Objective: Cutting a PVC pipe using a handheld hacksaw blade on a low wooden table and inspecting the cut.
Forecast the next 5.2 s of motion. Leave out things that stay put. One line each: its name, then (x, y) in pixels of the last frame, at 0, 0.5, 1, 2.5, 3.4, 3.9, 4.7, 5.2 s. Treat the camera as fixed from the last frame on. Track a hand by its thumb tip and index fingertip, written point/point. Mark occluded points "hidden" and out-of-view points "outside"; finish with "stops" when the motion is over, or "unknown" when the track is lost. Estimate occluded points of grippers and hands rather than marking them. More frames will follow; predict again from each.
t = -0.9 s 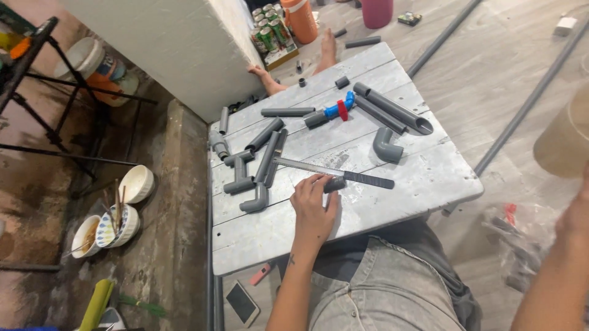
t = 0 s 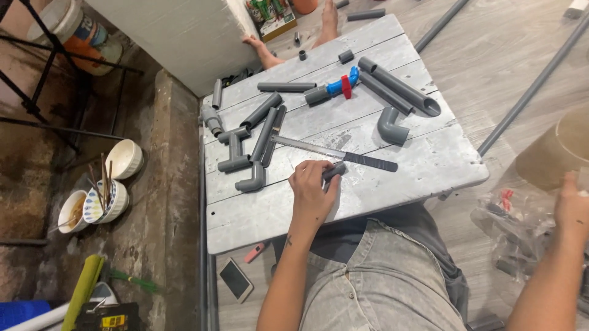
hacksaw blade with black handle: (335, 154) (335, 154) (326, 149) (341, 151) (335, 152) (327, 153) (330, 168) (330, 164)
translucent plastic pitcher: (557, 154) (512, 176) stops
left hand: (337, 180)/(333, 169) (336, 174)/(331, 164) (339, 176)/(330, 167) (327, 176)/(324, 156) (337, 177)/(334, 161) (338, 179)/(325, 167) (322, 178)/(339, 178) (326, 179)/(335, 169)
right hand: (570, 172)/(565, 196) (398, 160)/(395, 152) (371, 163)/(374, 156) (379, 160)/(377, 151) (380, 160)/(370, 154) (378, 169)/(375, 159) (372, 175)/(360, 165) (372, 173)/(361, 164)

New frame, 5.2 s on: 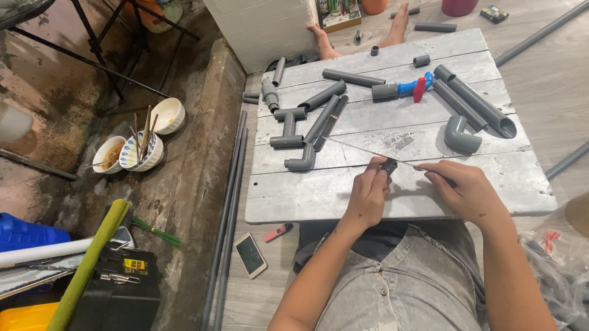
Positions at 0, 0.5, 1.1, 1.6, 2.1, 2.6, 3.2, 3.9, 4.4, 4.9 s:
left hand: (381, 173)/(392, 166) (384, 172)/(395, 172) (384, 172)/(396, 170) (390, 170)/(391, 162) (391, 172)/(393, 164) (397, 174)/(395, 168) (400, 177)/(398, 171) (394, 172)/(392, 166) (393, 172)/(392, 166) (398, 176)/(395, 166)

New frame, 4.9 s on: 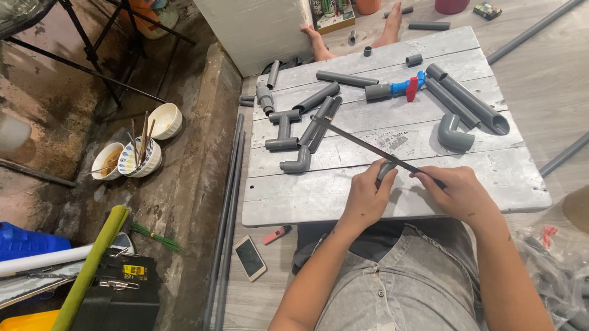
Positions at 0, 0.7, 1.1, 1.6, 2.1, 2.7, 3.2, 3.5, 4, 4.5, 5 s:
short gray PVC pipe piece: (384, 171) (384, 170) (381, 168) (369, 161) (378, 165) (372, 165) (367, 163) (385, 171) (377, 166) stops
left hand: (394, 174)/(391, 164) (393, 171)/(392, 166) (391, 168)/(389, 165) (375, 160)/(381, 162) (387, 166)/(385, 163) (381, 165)/(379, 160) (376, 163)/(376, 162) (393, 176)/(394, 170) (388, 169)/(382, 161) (381, 166)/(383, 162) (382, 166)/(382, 162)

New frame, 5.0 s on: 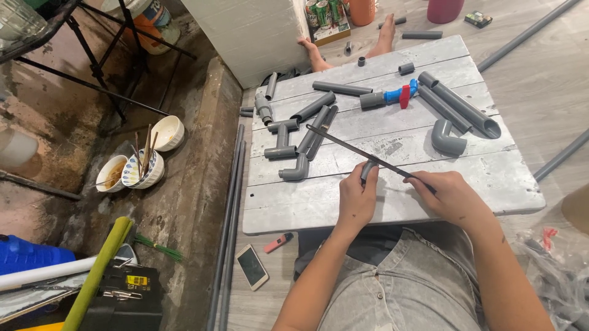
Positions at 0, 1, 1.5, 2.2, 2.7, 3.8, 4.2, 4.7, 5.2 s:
short gray PVC pipe piece: (367, 170) (370, 169) (370, 170) (370, 176) (373, 177) (384, 175) (396, 182) (400, 181) (402, 181)
hacksaw blade with black handle: (372, 157) (372, 156) (369, 158) (370, 159) (372, 159) (382, 153) (388, 154) stops
left hand: (375, 170)/(376, 167) (378, 171)/(377, 166) (379, 174)/(377, 166) (380, 176)/(376, 167) (383, 179)/(381, 170) (390, 181)/(389, 166) (396, 191)/(400, 172) stops
right hand: (415, 186)/(410, 181) (415, 186)/(411, 183) (414, 186)/(405, 176) (414, 186)/(406, 186) (417, 185)/(409, 193) (416, 174)/(416, 160) (407, 192)/(399, 170) (412, 190)/(406, 172) (408, 191)/(405, 176)

